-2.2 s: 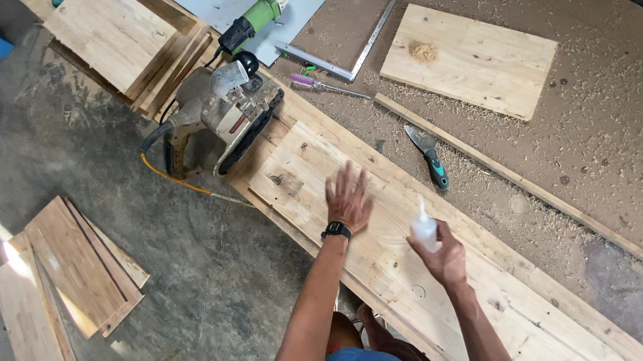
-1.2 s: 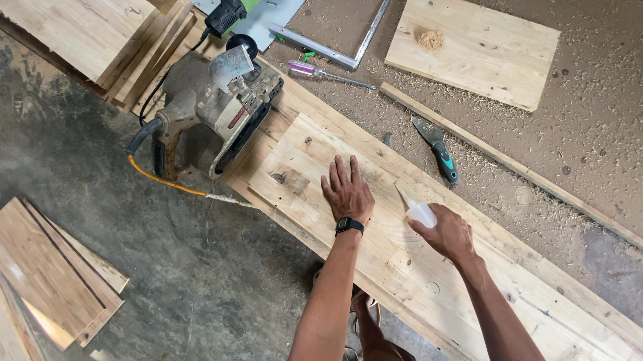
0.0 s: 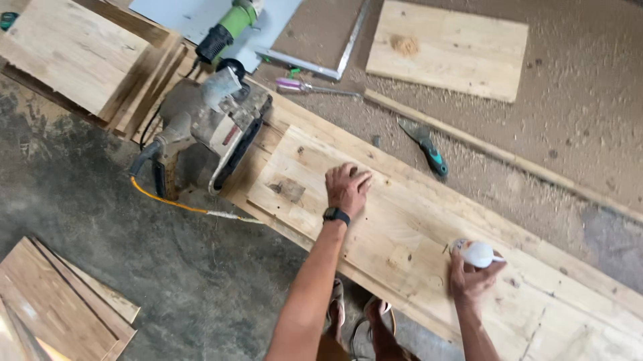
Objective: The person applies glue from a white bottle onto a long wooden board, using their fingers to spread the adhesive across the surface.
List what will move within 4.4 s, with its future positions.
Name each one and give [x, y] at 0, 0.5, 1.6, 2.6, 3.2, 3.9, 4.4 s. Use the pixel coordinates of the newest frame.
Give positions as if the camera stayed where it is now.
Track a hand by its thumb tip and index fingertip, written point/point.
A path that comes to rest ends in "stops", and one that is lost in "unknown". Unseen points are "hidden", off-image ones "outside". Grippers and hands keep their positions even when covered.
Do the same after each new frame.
left hand: [370, 183]/[371, 173] [359, 211]/[379, 199] [359, 238]/[359, 205] [365, 244]/[371, 213] [367, 240]/[364, 209] [368, 234]/[370, 215] [367, 234]/[360, 211]
right hand: [457, 253]/[499, 259] [453, 252]/[484, 253] [451, 250]/[483, 252] [450, 249]/[483, 252] [450, 247]/[481, 251] [518, 233]/[534, 206] [401, 58]/[403, 45]

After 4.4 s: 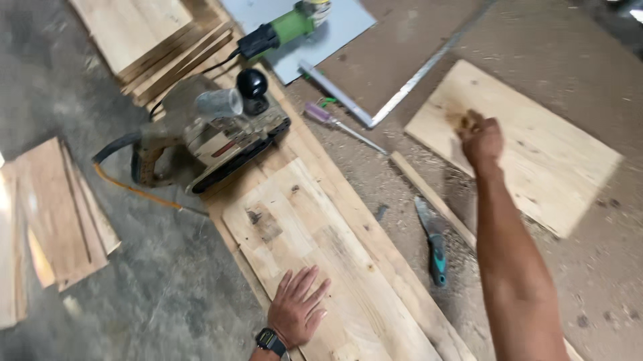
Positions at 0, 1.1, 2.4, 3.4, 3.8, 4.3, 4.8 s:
left hand: [326, 308]/[330, 281] [320, 297]/[322, 276] [326, 304]/[334, 294] [327, 309]/[333, 296] [328, 309]/[336, 293] [326, 309]/[336, 297] [335, 308]/[342, 282]
right hand: [461, 125]/[469, 111] [353, 283]/[358, 288] [359, 305]/[358, 301] [347, 307]/[347, 306] stops

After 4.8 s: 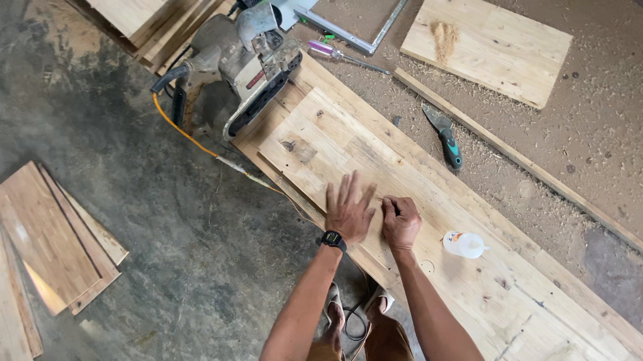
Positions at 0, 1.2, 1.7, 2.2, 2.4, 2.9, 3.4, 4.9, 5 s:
white plastic glue bottle: [464, 245] [464, 245] [464, 245] [464, 245] [449, 231] [409, 206] [406, 205] [445, 233] [446, 233]
left hand: [375, 205]/[375, 184] [357, 202]/[347, 178] [355, 201]/[372, 204] [342, 203]/[352, 226] [342, 202]/[352, 222] [346, 200]/[357, 218] [348, 201]/[359, 218] [273, 139]/[287, 159] [272, 142]/[291, 159]
right hand: [386, 198]/[384, 198] [384, 197]/[383, 197] [364, 234]/[364, 227] [450, 263]/[492, 237] [431, 240]/[452, 216] [406, 221]/[412, 201] [403, 219]/[410, 200] [424, 233]/[453, 219] [425, 232]/[441, 221]

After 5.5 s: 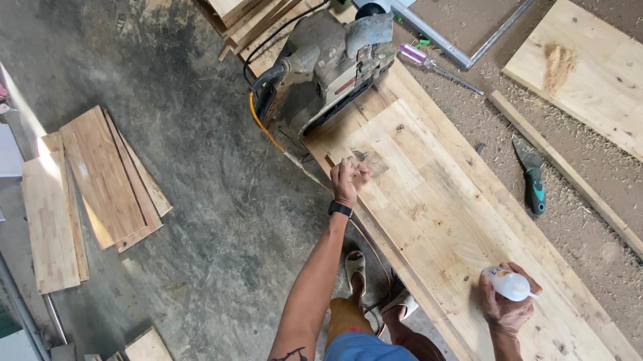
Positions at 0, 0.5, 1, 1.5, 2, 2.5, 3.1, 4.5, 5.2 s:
left hand: [346, 159]/[364, 170] [361, 164]/[367, 143] [357, 192]/[340, 160] [369, 196]/[340, 165] [365, 197]/[356, 172] [365, 195]/[356, 170] [354, 183]/[327, 156] [351, 175]/[325, 152] [352, 163]/[329, 152]

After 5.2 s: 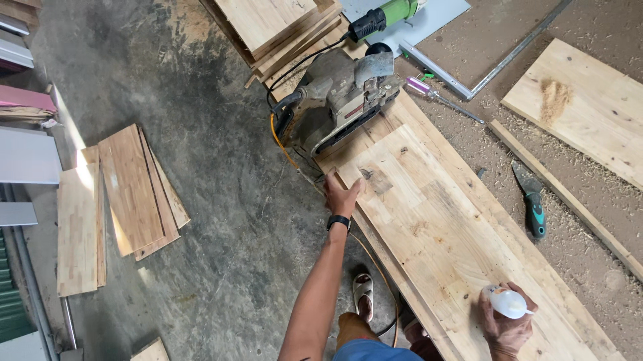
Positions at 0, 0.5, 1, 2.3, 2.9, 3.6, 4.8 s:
white plastic glue bottle: [507, 302] [507, 300] [495, 291] [381, 224] [382, 224] [548, 347] outside
left hand: [359, 180]/[338, 170] [362, 186]/[337, 168] [362, 190]/[336, 168] [351, 175]/[337, 167] [354, 175]/[339, 167] [366, 192]/[357, 167] [436, 273]/[441, 242]
right hand: [482, 293]/[516, 287] [483, 292]/[514, 287] [471, 287]/[504, 279] [372, 228]/[385, 228] [374, 227]/[387, 228] [530, 329]/[572, 351] outside

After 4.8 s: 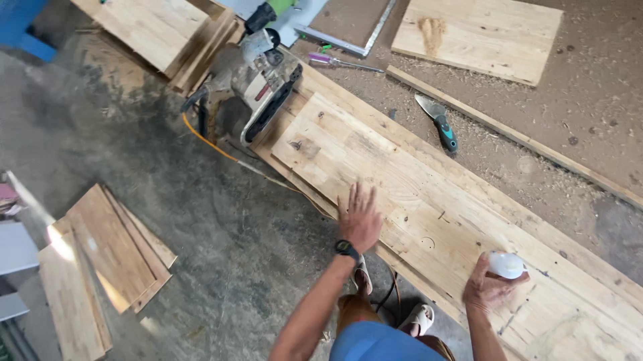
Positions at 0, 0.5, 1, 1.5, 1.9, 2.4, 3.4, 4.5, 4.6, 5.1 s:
left hand: [378, 211]/[375, 184] [374, 210]/[352, 193] [374, 211]/[347, 200] [375, 213]/[343, 200] [371, 216]/[343, 200] [357, 220]/[346, 203] [356, 218]/[350, 207] [353, 214]/[352, 201] [354, 215]/[351, 203] [354, 216]/[356, 211]
right hand: [485, 254]/[526, 268] [482, 249]/[517, 257] [479, 250]/[510, 255] stops

